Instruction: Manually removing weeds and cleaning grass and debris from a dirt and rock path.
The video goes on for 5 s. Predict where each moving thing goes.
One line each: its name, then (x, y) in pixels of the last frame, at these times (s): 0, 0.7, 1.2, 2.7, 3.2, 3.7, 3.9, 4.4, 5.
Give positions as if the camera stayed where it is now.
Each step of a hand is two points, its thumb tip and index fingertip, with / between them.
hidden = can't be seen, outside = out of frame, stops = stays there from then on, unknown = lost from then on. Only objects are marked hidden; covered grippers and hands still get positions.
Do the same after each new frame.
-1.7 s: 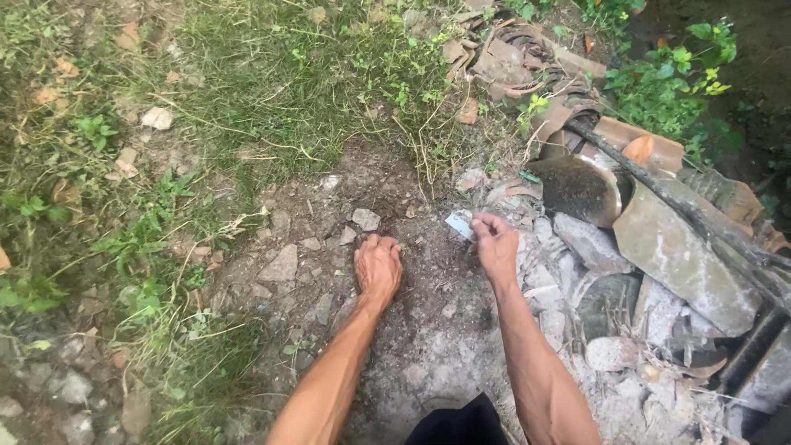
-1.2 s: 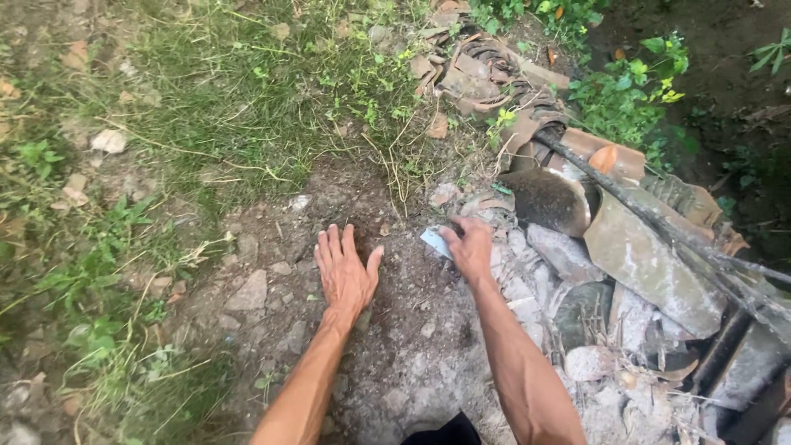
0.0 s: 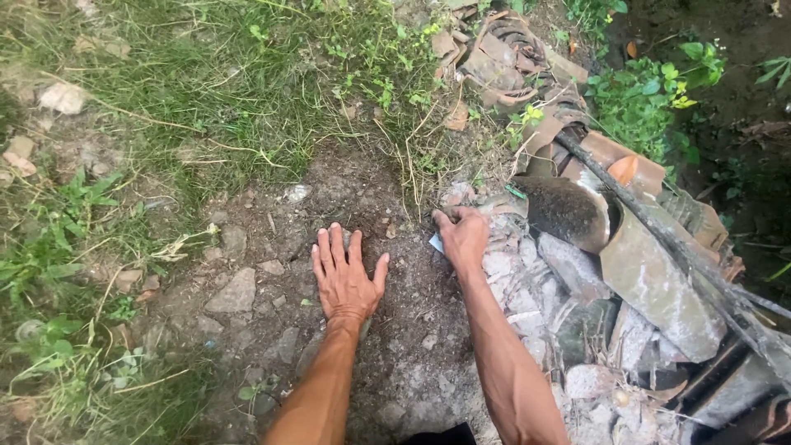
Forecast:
right hand: (434, 216)/(445, 223) (468, 218)/(470, 215) (453, 220)/(455, 228) (459, 214)/(454, 214) (428, 221)/(437, 218) (442, 216)/(444, 218) (411, 238)/(420, 225) (476, 203)/(473, 202) (443, 216)/(452, 210)

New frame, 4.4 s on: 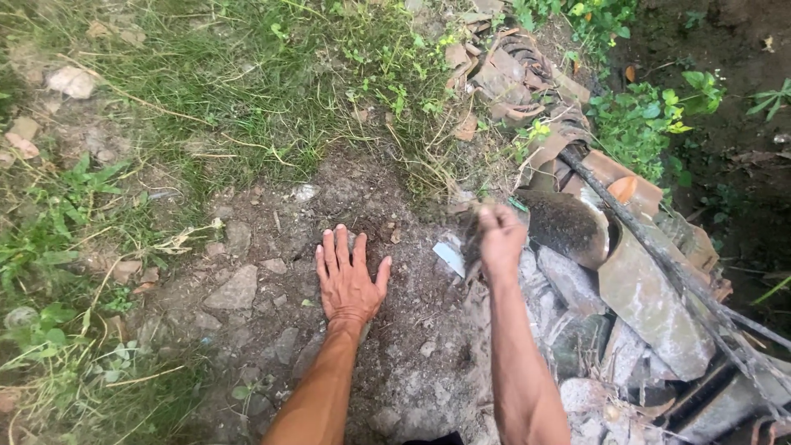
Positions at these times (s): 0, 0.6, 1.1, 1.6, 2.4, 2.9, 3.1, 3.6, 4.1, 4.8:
left hand: (386, 260)/(360, 233) (387, 260)/(360, 235) (386, 261)/(359, 235) (385, 261)/(358, 235) (387, 261)/(360, 235) (387, 260)/(360, 234) (387, 260)/(360, 234) (387, 261)/(360, 235) (387, 262)/(360, 236) (383, 237)/(376, 222)
right hand: (480, 209)/(477, 209) (446, 221)/(455, 216) (447, 220)/(454, 217) (440, 214)/(444, 214) (444, 206)/(448, 204) (447, 216)/(448, 211) (430, 220)/(440, 207) (437, 211)/(442, 204) (436, 205)/(439, 200) (460, 201)/(462, 202)

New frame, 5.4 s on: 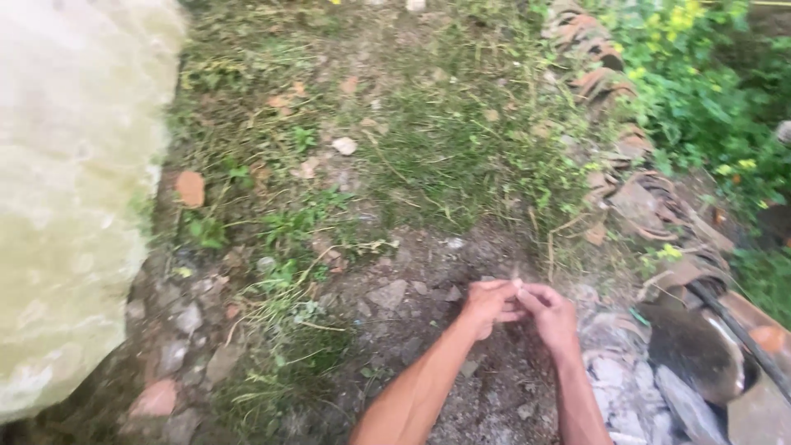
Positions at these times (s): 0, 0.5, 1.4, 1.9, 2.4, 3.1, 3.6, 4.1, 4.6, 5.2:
left hand: (517, 284)/(521, 287) (455, 271)/(451, 264) (453, 295)/(430, 269) (473, 303)/(450, 274) stops
right hand: (522, 293)/(519, 289) (523, 287)/(527, 277) (548, 301)/(552, 298) (542, 291)/(553, 285) (529, 279)/(537, 278) (525, 268)/(536, 268) (555, 273)/(553, 276) (555, 286)/(562, 295) (564, 289)/(567, 296) (552, 273)/(555, 273)

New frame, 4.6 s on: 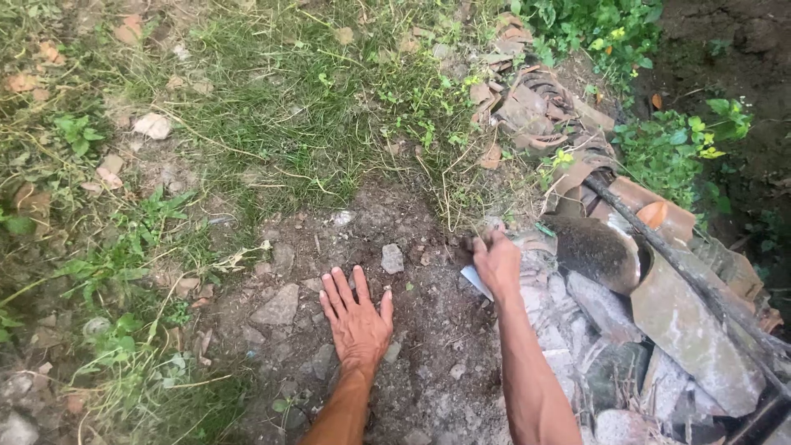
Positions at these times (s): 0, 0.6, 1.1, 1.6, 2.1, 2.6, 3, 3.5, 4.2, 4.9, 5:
bunch of dry weeds and grass: (450, 214) (450, 214) (450, 214) (450, 214) (450, 214) (447, 213) (454, 215) (445, 215) (448, 212) (465, 210) (455, 207)
right hand: (477, 240)/(483, 245) (463, 226)/(466, 225) (454, 241)/(464, 231) (456, 235)/(459, 234) (454, 230)/(461, 230) (441, 228)/(449, 227) (454, 230)/(460, 225) (451, 232)/(451, 223) (431, 222)/(454, 219) (458, 218)/(462, 210) (449, 219)/(457, 213)

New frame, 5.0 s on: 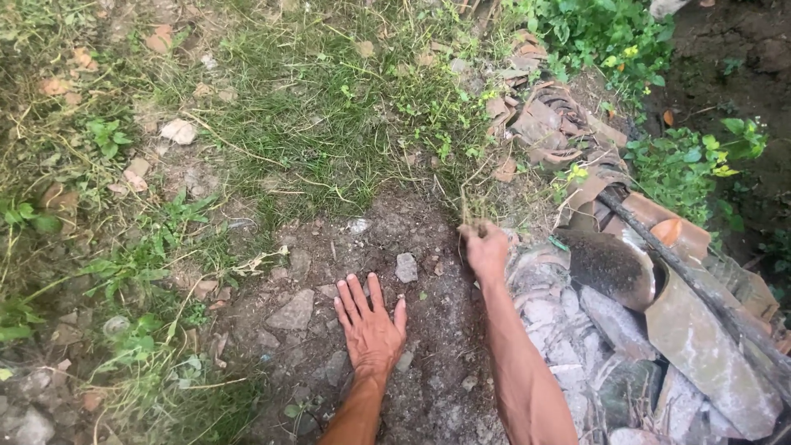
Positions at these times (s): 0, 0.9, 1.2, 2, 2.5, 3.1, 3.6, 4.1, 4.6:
bunch of dry weeds and grass: (471, 219) (477, 215) (463, 210) (482, 210) (483, 220) (494, 219) (488, 218) (519, 223) (491, 225)
right hand: (464, 230)/(472, 224) (465, 225)/(471, 221) (447, 217)/(468, 226) (481, 220)/(482, 215) (461, 230)/(484, 235) (485, 226)/(491, 226) (489, 237)/(484, 228) (507, 235)/(509, 223) (504, 248)/(502, 242)

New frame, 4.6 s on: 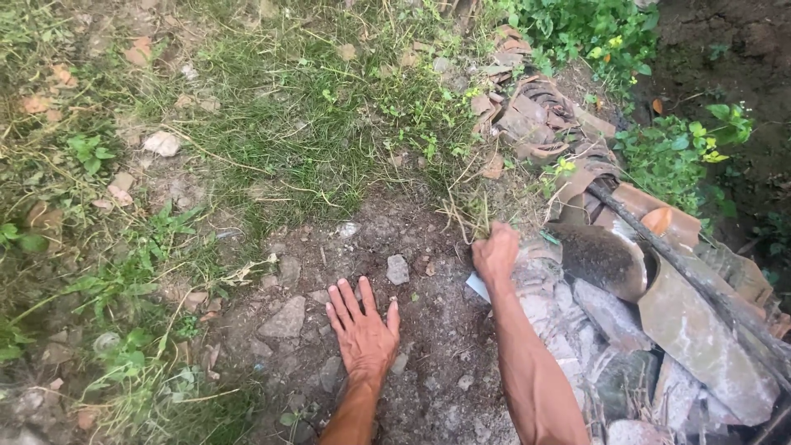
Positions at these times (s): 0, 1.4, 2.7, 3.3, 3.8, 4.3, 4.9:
bunch of dry weeds and grass: (477, 222) (474, 225) (477, 232) (478, 221) (512, 216) (467, 222) (455, 212)
left hand: (393, 303)/(359, 277) (425, 289)/(398, 260) stops
right hand: (491, 245)/(489, 238) (483, 245)/(480, 237) (474, 251)/(470, 243) (487, 235)/(492, 232) (498, 224)/(501, 210) (478, 241)/(476, 227) (459, 230)/(463, 225)

